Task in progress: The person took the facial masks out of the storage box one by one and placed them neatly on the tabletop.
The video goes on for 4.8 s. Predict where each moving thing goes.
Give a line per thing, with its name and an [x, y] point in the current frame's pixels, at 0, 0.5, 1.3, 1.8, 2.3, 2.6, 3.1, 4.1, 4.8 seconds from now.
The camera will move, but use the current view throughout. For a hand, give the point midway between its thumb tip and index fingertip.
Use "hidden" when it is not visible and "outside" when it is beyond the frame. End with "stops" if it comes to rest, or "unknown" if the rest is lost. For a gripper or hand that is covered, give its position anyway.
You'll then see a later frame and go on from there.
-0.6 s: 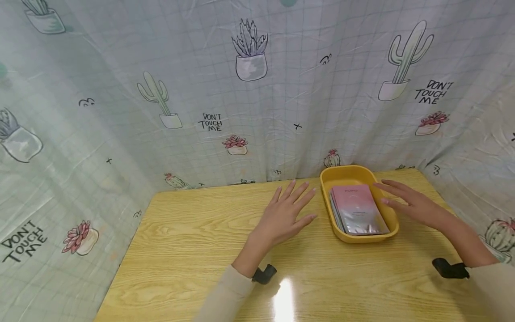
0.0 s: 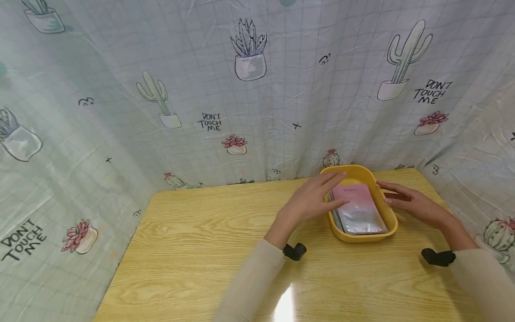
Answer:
pink and silver facial mask packet: [358, 209] [358, 209] [357, 209] [357, 210] [360, 206] [362, 202] [359, 203] [332, 182] [302, 181]
left hand: [346, 188] [356, 181] [353, 188] [356, 189] [341, 193] [348, 189] [346, 197] [314, 176] [287, 174]

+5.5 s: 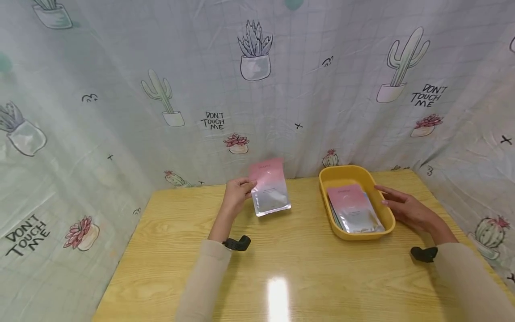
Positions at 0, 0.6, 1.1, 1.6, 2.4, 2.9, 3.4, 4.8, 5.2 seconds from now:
pink and silver facial mask packet: [270, 187] [256, 192] [255, 193] [256, 193] [252, 193] [249, 196] [246, 201] [240, 208] [241, 209]
left hand: [254, 183] [241, 188] [240, 188] [241, 188] [238, 189] [234, 192] [231, 196] [224, 204] [224, 204]

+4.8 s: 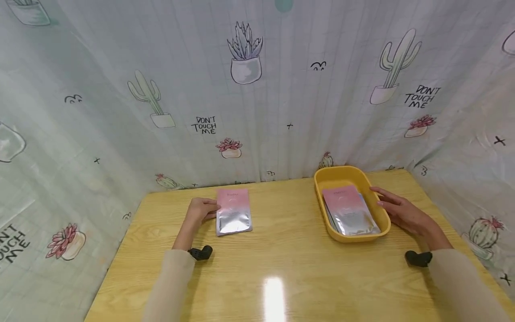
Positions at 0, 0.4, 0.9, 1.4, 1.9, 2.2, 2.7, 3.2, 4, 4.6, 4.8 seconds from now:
pink and silver facial mask packet: [350, 210] [350, 210] [350, 210] [350, 210] [350, 210] [350, 210] [352, 210] [354, 208] [358, 205] [358, 203] [357, 197]
left hand: [217, 207] [217, 206] [215, 200] [244, 191] [304, 187] [339, 188] [347, 187] [348, 191] [344, 194] [344, 200] [341, 194]

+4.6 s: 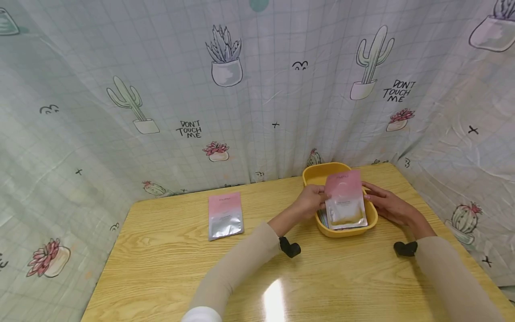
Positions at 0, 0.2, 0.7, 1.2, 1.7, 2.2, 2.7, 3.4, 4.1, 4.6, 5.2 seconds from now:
pink and silver facial mask packet: [345, 199] [344, 193] [327, 180] [312, 179] [294, 183] [280, 189] [265, 197] [262, 202] [255, 207] stops
left hand: [332, 196] [328, 190] [311, 178] [296, 177] [278, 184] [266, 186] [251, 194] [249, 201] [240, 209] stops

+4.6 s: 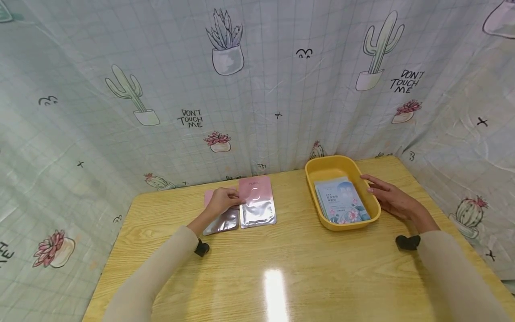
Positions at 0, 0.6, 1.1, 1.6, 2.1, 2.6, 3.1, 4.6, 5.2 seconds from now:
blue floral facial mask packet: [343, 200] [343, 200] [343, 200] [343, 200] [343, 200] [343, 200] [346, 201] [351, 198] [355, 198]
left hand: [242, 201] [242, 199] [234, 195] [252, 184] [308, 182] [341, 181] [344, 185] [334, 186] [343, 203]

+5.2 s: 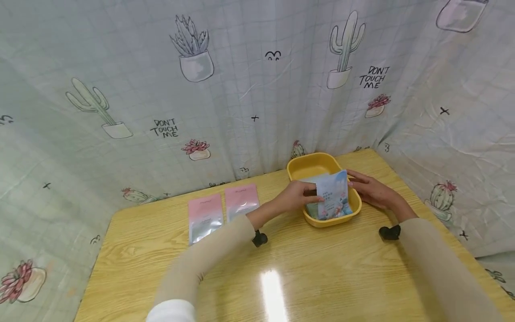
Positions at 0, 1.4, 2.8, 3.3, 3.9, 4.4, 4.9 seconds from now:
blue floral facial mask packet: [332, 195] [312, 172] [268, 194] [277, 200] stops
left hand: [324, 200] [299, 183] [256, 195] [257, 198] [265, 201] stops

